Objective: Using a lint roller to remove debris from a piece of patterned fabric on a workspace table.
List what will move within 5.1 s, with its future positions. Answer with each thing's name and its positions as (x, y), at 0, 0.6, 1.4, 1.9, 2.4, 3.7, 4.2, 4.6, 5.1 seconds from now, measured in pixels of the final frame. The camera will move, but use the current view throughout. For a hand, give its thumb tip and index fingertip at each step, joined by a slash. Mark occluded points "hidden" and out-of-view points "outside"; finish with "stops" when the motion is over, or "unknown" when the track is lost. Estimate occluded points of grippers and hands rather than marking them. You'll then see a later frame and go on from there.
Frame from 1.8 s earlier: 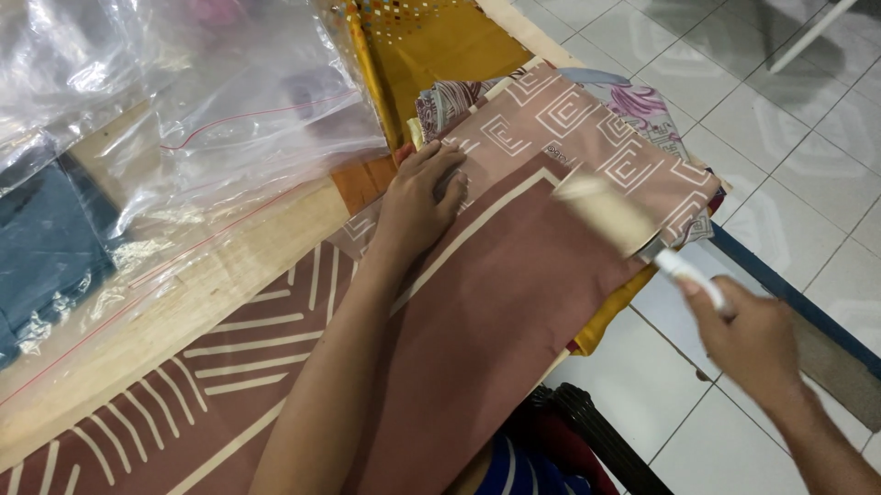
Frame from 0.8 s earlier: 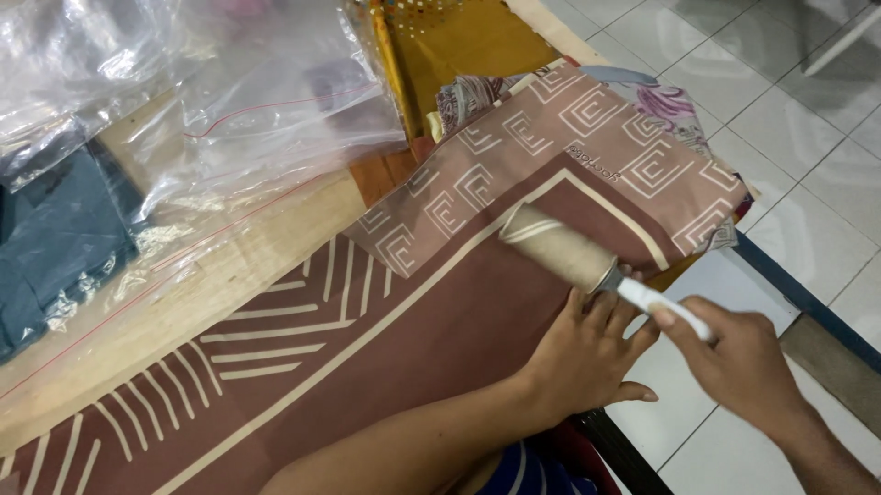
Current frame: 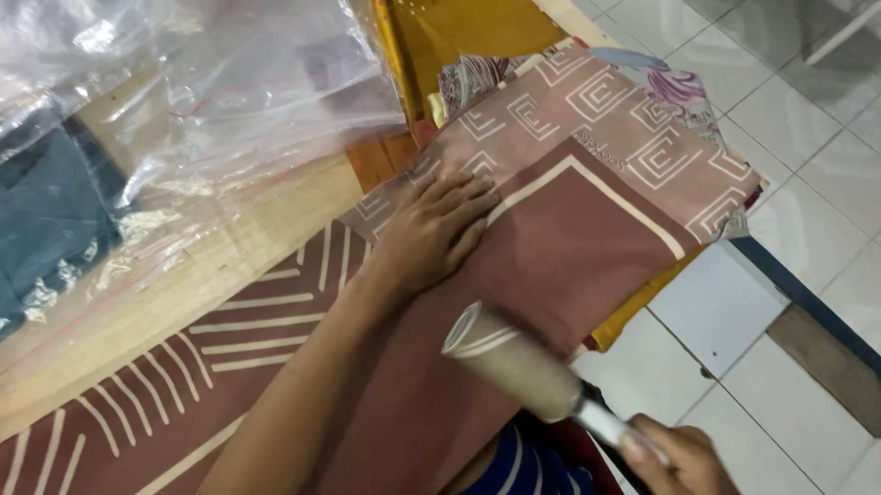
lint roller with white handle: (542, 385) (696, 230) (704, 184) (540, 205) (669, 69) (553, 169) (599, 92) (562, 146) (563, 137)
left hand: (483, 217)/(501, 187) (487, 226)/(496, 184) (577, 348)/(588, 321) (592, 365)/(599, 302) (591, 366)/(598, 300) (590, 361)/(598, 299) (591, 362)/(597, 300) (469, 209)/(462, 177) (463, 212)/(442, 160)
right hand: (629, 435)/(637, 461) (746, 305)/(735, 346) (754, 255)/(744, 290) (614, 251)/(619, 253) (702, 120)/(725, 172) (611, 192)/(620, 200) (648, 147)/(645, 187) (617, 171)/(632, 205) (619, 167)/(633, 203)

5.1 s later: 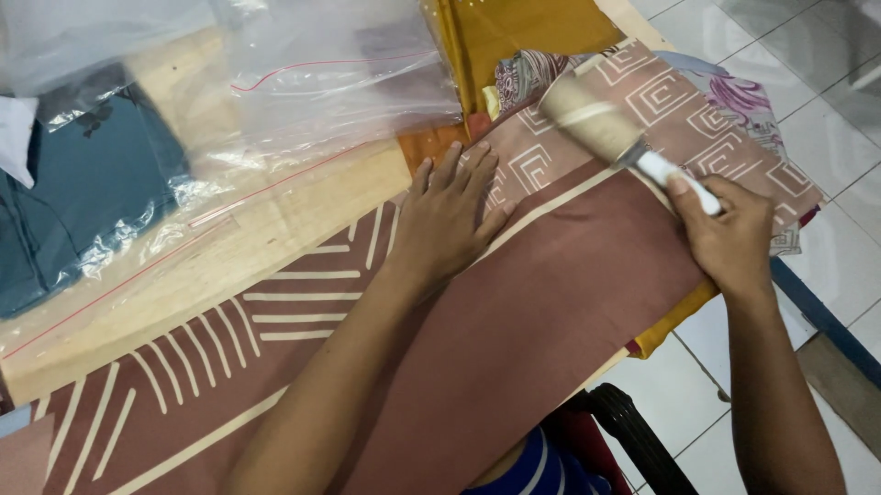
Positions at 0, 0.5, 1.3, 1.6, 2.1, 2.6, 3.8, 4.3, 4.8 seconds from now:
lint roller with white handle: (618, 140) (677, 89) (716, 73) (673, 97) (651, 153) (619, 298) (610, 355) (602, 350) (610, 341)
right hand: (675, 175)/(686, 213) (718, 135)/(695, 180) (743, 139)/(710, 163) (720, 143)/(698, 181) (732, 187)/(711, 234) (704, 302)/(702, 308) (688, 331)/(689, 349) (685, 338)/(689, 356) (697, 339)/(699, 358)

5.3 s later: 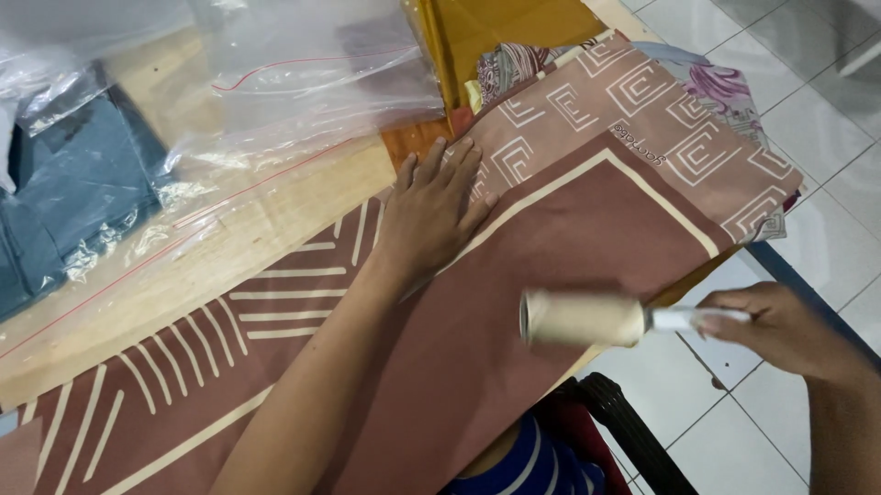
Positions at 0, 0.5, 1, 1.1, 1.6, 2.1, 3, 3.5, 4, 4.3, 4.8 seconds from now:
lint roller with white handle: (617, 319) (609, 329) (686, 144) (619, 185) (492, 127) (517, 141) (553, 182) (548, 159) (541, 151) (509, 121) (500, 115)
left hand: (493, 200)/(478, 150) (494, 202)/(479, 150) (644, 360)/(624, 306) (645, 373)/(629, 293) (640, 370)/(629, 289) stops
right hand: (703, 321)/(695, 333) (698, 322)/(684, 326) (774, 128)/(762, 164) (695, 127)/(721, 163) (554, 87)/(567, 102) (569, 92)/(582, 98) (596, 110)/(592, 108) (593, 91)/(594, 97) (605, 88)/(604, 90) (576, 60)/(592, 74) (575, 50)/(583, 67)

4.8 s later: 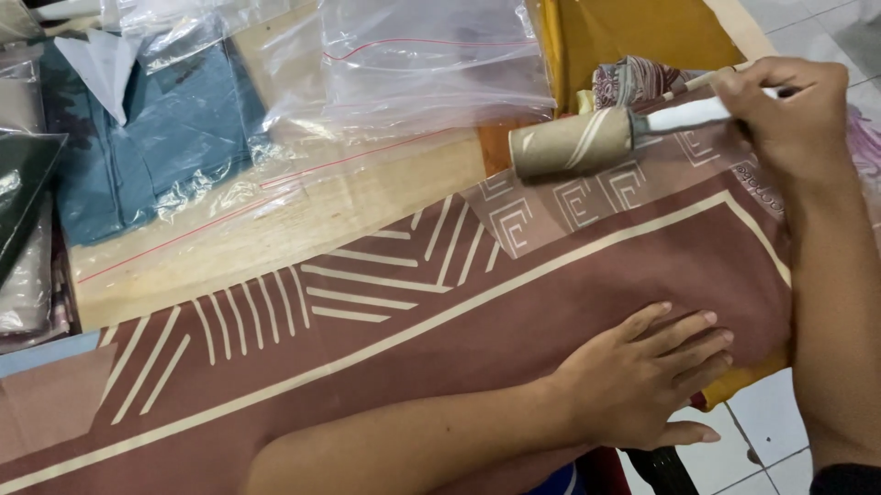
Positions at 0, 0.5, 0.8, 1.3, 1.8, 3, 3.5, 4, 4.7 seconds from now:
lint roller with white handle: (607, 135) (610, 143) (625, 207) (605, 166) (608, 167) (629, 199) (622, 215) (626, 217) (569, 144)
right hand: (714, 80)/(718, 100) (713, 77)/(718, 112) (688, 115)/(704, 136) (696, 140)/(683, 114) (697, 158)/(681, 136) (719, 149)/(703, 144) (706, 155)/(690, 154) (709, 154)/(692, 153) (659, 134)/(641, 123)

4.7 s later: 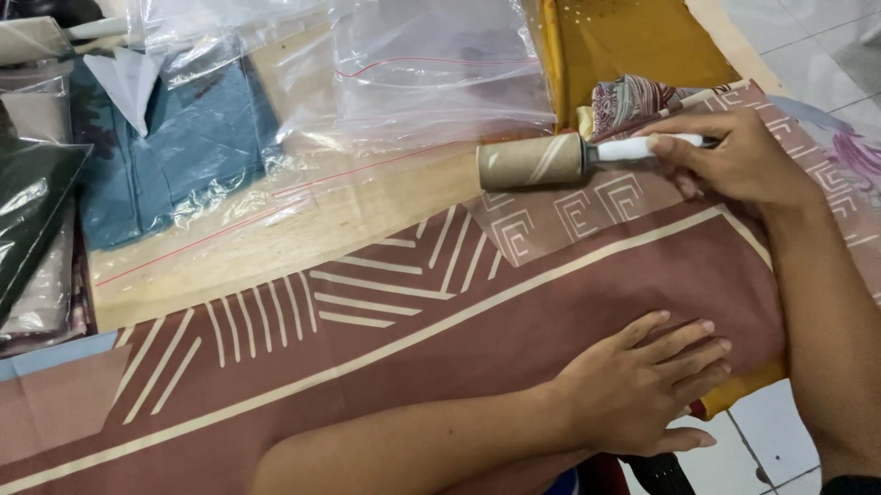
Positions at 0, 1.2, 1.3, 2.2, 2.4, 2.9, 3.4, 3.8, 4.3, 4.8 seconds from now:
lint roller with white handle: (567, 157) (637, 218) (624, 215) (619, 205) (618, 134) (626, 147) (608, 210) (595, 174) (578, 187) (577, 229)
right hand: (653, 147)/(636, 138) (730, 162)/(707, 162) (717, 159)/(701, 159) (704, 156)/(690, 165) (719, 120)/(700, 126) (727, 123)/(711, 134) (691, 160)/(670, 170) (685, 145)/(672, 150) (667, 151)/(647, 160) (658, 171)/(637, 174)

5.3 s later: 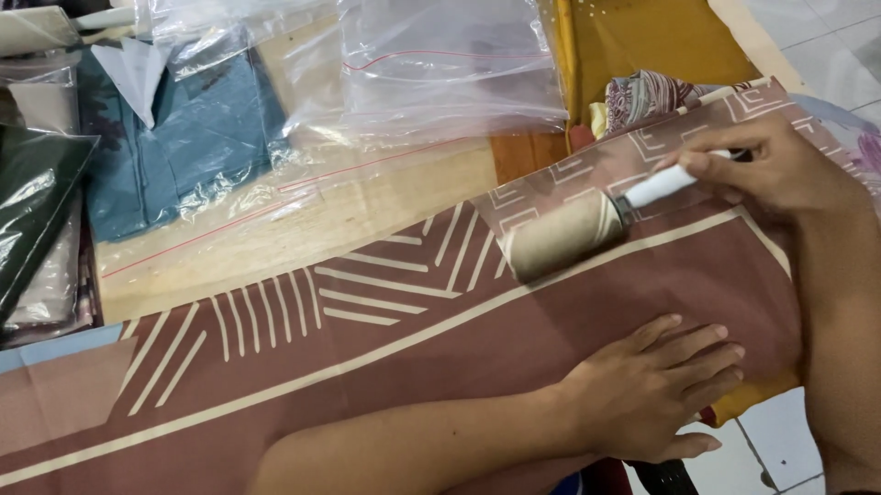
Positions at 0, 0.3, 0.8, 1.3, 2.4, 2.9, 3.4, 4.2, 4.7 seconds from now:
lint roller with white handle: (597, 220) (582, 164) (568, 216) (548, 222) (527, 221) (538, 236) (529, 223) (512, 213) (517, 214)
left hand: (717, 445)/(737, 372) (717, 446)/(737, 372) (715, 445)/(737, 373) (713, 447)/(736, 374) (714, 449)/(737, 378) (714, 450)/(738, 380) (713, 446)/(738, 379) (712, 446)/(738, 380) (730, 459)/(742, 383)
right hand: (685, 161)/(667, 162) (683, 139)/(665, 141) (662, 166)/(643, 175) (642, 185)/(613, 180) (610, 211)/(590, 180) (627, 213)/(596, 183) (624, 201)/(599, 178) (616, 192)/(605, 186) (611, 195)/(596, 185)

